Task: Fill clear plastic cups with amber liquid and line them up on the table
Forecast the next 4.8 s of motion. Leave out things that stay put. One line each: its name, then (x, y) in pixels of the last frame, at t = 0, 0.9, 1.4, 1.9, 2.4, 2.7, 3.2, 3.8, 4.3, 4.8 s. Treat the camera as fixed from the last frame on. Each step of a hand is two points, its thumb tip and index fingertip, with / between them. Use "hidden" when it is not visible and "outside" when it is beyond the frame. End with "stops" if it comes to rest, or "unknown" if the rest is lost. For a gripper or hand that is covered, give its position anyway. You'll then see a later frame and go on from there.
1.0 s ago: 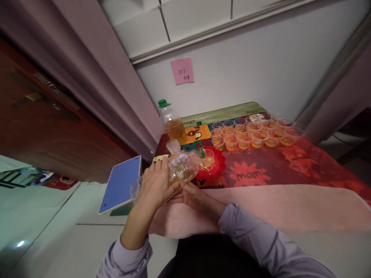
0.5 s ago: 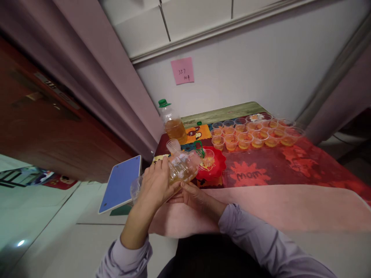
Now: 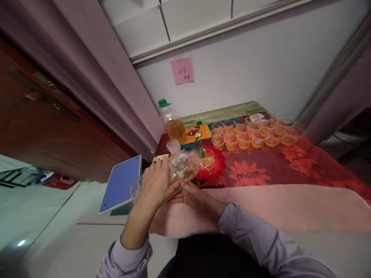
open clear plastic bottle with green handle: (173, 172) (173, 172) (173, 172) (173, 172) (174, 171) (176, 169) (158, 168) (161, 169) (163, 165) (161, 165)
clear plastic cup: (207, 159) (207, 159) (207, 159) (207, 159) (207, 159) (207, 159) (207, 159) (207, 159) (207, 158) (225, 148)
left hand: (177, 180)/(169, 160) (178, 180)/(169, 160) (178, 180)/(169, 161) (177, 180)/(168, 160) (178, 180)/(168, 158) (179, 182)/(163, 157) (164, 179)/(149, 170) (174, 182)/(158, 173) stops
right hand: (180, 184)/(170, 179) (180, 184)/(170, 180) (180, 184)/(169, 180) (181, 185)/(170, 181) (180, 184)/(172, 180) (177, 187)/(176, 177) (179, 180)/(183, 187) (177, 189)/(182, 194) (210, 161)/(211, 155) (230, 151)/(233, 151)

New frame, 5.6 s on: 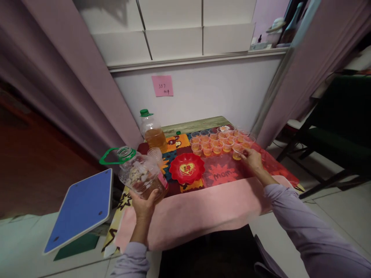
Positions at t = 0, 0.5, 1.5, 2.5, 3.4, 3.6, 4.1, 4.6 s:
clear plastic cup: (238, 152) (245, 151) stops
clear plastic cup: (155, 155) (155, 155) (154, 156) (159, 153) (188, 164) stops
right hand: (240, 154)/(240, 155) (247, 153)/(248, 152) (157, 158)/(154, 159) (162, 155)/(161, 155) (192, 165)/(190, 167) (194, 166)/(190, 163) (158, 184)/(160, 170) (156, 192)/(159, 173)

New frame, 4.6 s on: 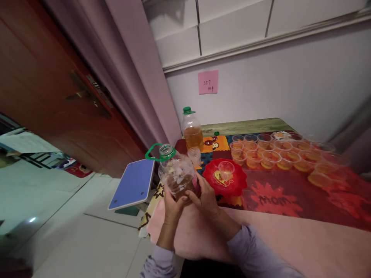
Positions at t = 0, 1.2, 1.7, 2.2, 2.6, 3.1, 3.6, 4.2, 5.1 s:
open clear plastic bottle with green handle: (178, 174) (185, 180) (188, 179) (189, 180) (189, 178) (190, 178) stops
right hand: (188, 191)/(194, 172) (189, 202)/(185, 184) (191, 199)/(186, 183) (195, 196)/(187, 184) (194, 195)/(186, 183) (196, 194)/(188, 183) (196, 193)/(189, 183) stops

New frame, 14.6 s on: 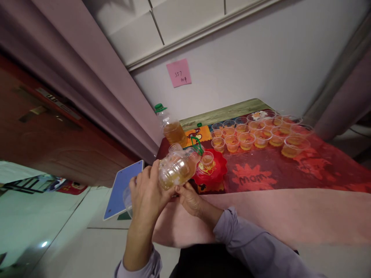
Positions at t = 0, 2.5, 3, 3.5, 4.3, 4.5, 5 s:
open clear plastic bottle with green handle: (170, 173) (153, 173) stops
clear plastic cup: (175, 148) (175, 148) (175, 148) (175, 148) (176, 148) (171, 140) (206, 164)
left hand: (174, 183)/(159, 162) (163, 188)/(149, 179) unknown
right hand: (173, 187)/(172, 178) (264, 149)/(272, 140) (263, 131)/(275, 124) (181, 151)/(180, 151) (178, 153)/(179, 150) (174, 142)/(175, 142) (208, 165)/(208, 164)

